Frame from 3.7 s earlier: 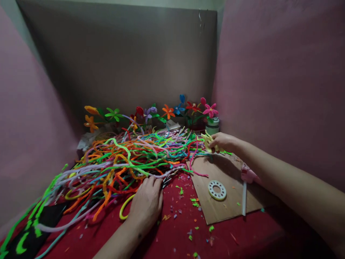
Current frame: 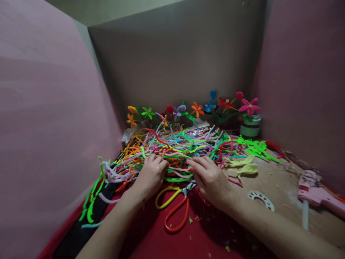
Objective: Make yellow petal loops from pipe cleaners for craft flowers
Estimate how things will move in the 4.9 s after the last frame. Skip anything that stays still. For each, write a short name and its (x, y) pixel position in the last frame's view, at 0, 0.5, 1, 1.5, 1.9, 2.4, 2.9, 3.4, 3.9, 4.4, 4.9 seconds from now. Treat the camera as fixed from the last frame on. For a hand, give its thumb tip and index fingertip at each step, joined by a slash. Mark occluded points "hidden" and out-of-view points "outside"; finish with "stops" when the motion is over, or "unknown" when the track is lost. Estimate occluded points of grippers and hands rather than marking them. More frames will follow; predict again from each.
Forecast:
pile of multicolored pipe cleaners: (171, 153) (170, 151) (179, 148) (177, 149) (182, 149) (177, 151) (178, 149) (182, 149) (182, 149) (182, 149) (179, 148)
left hand: (164, 169)/(168, 169) (164, 167)/(170, 167) (175, 150)/(176, 147) (176, 163)/(178, 162) (171, 155)/(176, 148) (165, 158)/(168, 152) (167, 145)/(168, 145) (153, 123)/(156, 119) (183, 153)/(180, 151) (178, 158)/(181, 148) (172, 142)/(173, 141)
right hand: (195, 171)/(184, 162) (186, 184)/(177, 169) (185, 183)/(179, 170) (185, 183)/(179, 173) (188, 183)/(182, 178) (192, 183)/(186, 182) (192, 181)/(186, 182) (191, 183)/(185, 183) (191, 178)/(185, 178) (191, 175)/(186, 177) (192, 180)/(185, 177)

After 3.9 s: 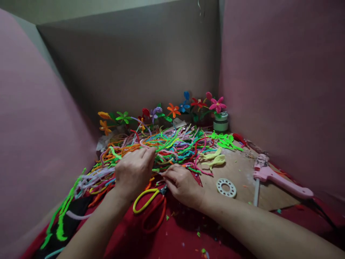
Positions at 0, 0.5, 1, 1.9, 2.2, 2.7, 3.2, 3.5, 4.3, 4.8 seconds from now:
left hand: (155, 156)/(154, 154) (153, 161)/(156, 151) (149, 146)/(151, 145) (145, 144)/(146, 142) (146, 147)/(148, 141) (148, 156)/(149, 143) (134, 154)/(137, 146) (123, 157)/(129, 154) (133, 167)/(136, 164) (129, 169)/(130, 159)
right hand: (166, 178)/(161, 179) (166, 175)/(161, 178) (168, 180)/(161, 178) (167, 184)/(161, 182) (168, 185)/(162, 182) (168, 186)/(163, 183) (167, 186)/(161, 186) (168, 183)/(161, 180) (162, 196)/(146, 187) (136, 171)/(132, 160)

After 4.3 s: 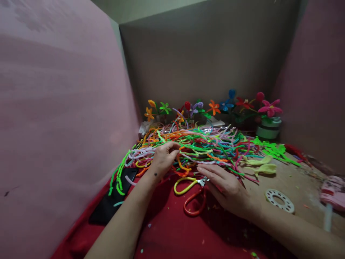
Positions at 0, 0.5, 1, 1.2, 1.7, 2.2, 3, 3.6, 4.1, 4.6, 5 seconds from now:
orange pipe cleaner: hidden (175, 148) (155, 131) (146, 125) (152, 133) (204, 180) (225, 174) (206, 217) (210, 212) stops
orange pipe cleaner: hidden hidden hidden hidden hidden hidden hidden hidden (169, 161) (149, 147) (183, 165)
left hand: (177, 151)/(180, 149) (176, 151)/(179, 143) (150, 138)/(148, 133) (144, 134)/(137, 128) (155, 134)/(149, 129) (213, 177)/(215, 174) (223, 187)/(220, 192) (183, 182)/(179, 184) (169, 168)/(168, 172) (134, 144)/(133, 149) unknown
right hand: (209, 183)/(197, 171) (179, 155)/(177, 145) (186, 148)/(181, 141) (186, 153)/(180, 144) (186, 154)/(179, 144) (217, 143)/(208, 147) (249, 138)/(246, 137) (228, 157)/(226, 157) (192, 173)/(185, 154) (179, 155)/(175, 157) (181, 169)/(171, 150)

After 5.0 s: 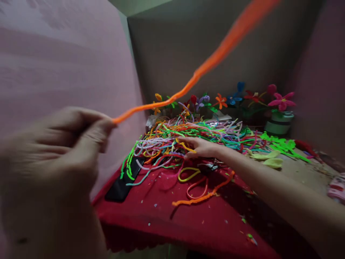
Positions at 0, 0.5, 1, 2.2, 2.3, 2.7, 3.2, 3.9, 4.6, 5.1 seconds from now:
orange pipe cleaner: (186, 151) (224, 172) (209, 173) stops
orange pipe cleaner: hidden hidden (156, 153) (205, 160) (209, 171) (208, 180) (206, 186) (203, 197) stops
right hand: (185, 158)/(176, 141) (224, 135)/(218, 132) (167, 153)/(163, 155) (215, 158)/(205, 149) (218, 171)/(207, 173) (233, 184)/(230, 192) unknown

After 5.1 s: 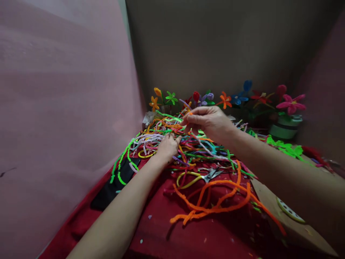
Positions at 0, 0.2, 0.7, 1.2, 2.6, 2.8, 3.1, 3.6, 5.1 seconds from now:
orange pipe cleaner: (183, 126) (186, 123) (170, 126) (142, 123) (209, 199) (210, 201) hidden hidden hidden
left hand: (176, 144)/(182, 137) (175, 145)/(181, 135) (183, 128)/(184, 133) (128, 111)/(137, 118) (181, 175)/(174, 184) (174, 153)/(170, 157) (178, 128)/(177, 119) (173, 159)/(180, 152) (176, 162)/(179, 160)
right hand: (187, 118)/(186, 122) (186, 114)/(184, 117) (185, 142)/(179, 129) (197, 144)/(188, 140) (242, 203)/(241, 210) unknown

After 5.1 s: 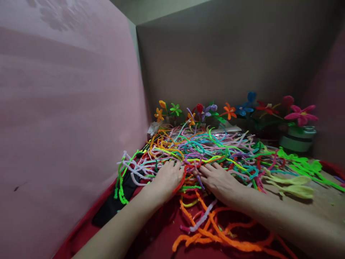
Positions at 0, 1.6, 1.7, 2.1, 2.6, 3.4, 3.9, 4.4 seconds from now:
pile of multicolored pipe cleaners: (197, 154) (192, 148) (192, 147) (191, 150) (192, 149) (192, 149) (195, 151) (201, 154)
left hand: (181, 175)/(184, 173) (176, 162)/(181, 156) (180, 164)/(186, 155) (181, 165)/(185, 159) (178, 153)/(180, 143) (172, 158)/(178, 148) (171, 155)/(177, 153) unknown
right hand: (202, 182)/(196, 176) (195, 134)/(191, 131) (193, 133)/(190, 128) (193, 138)/(190, 125) (205, 140)/(194, 130) (202, 142)/(195, 132) (233, 182)/(226, 186) (240, 238)/(232, 230)

